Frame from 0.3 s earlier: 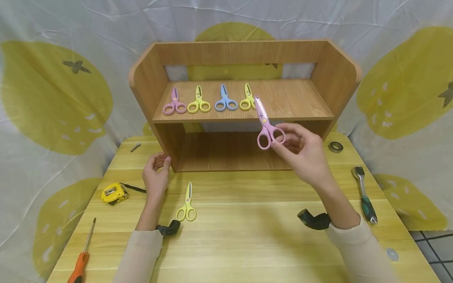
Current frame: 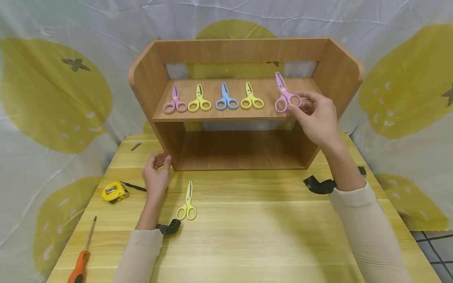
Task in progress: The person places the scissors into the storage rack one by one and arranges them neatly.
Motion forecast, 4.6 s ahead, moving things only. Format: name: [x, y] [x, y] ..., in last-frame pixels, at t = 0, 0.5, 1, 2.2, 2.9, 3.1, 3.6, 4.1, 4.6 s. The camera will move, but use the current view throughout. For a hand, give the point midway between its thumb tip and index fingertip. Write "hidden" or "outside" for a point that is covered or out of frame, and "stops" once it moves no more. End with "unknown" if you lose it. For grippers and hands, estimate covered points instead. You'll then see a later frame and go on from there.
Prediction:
pink scissors: [285, 94] [279, 94] stops
right hand: [285, 101] [278, 97] [276, 101] [213, 182] [192, 211] [189, 213] [186, 216] [185, 214] [192, 206]

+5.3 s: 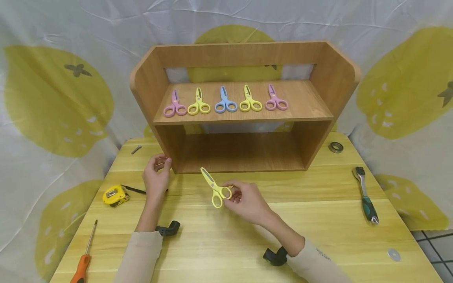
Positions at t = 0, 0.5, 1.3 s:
yellow scissors: [216, 188] [252, 147] [301, 94]
right hand: [218, 196] [256, 157] [302, 97]

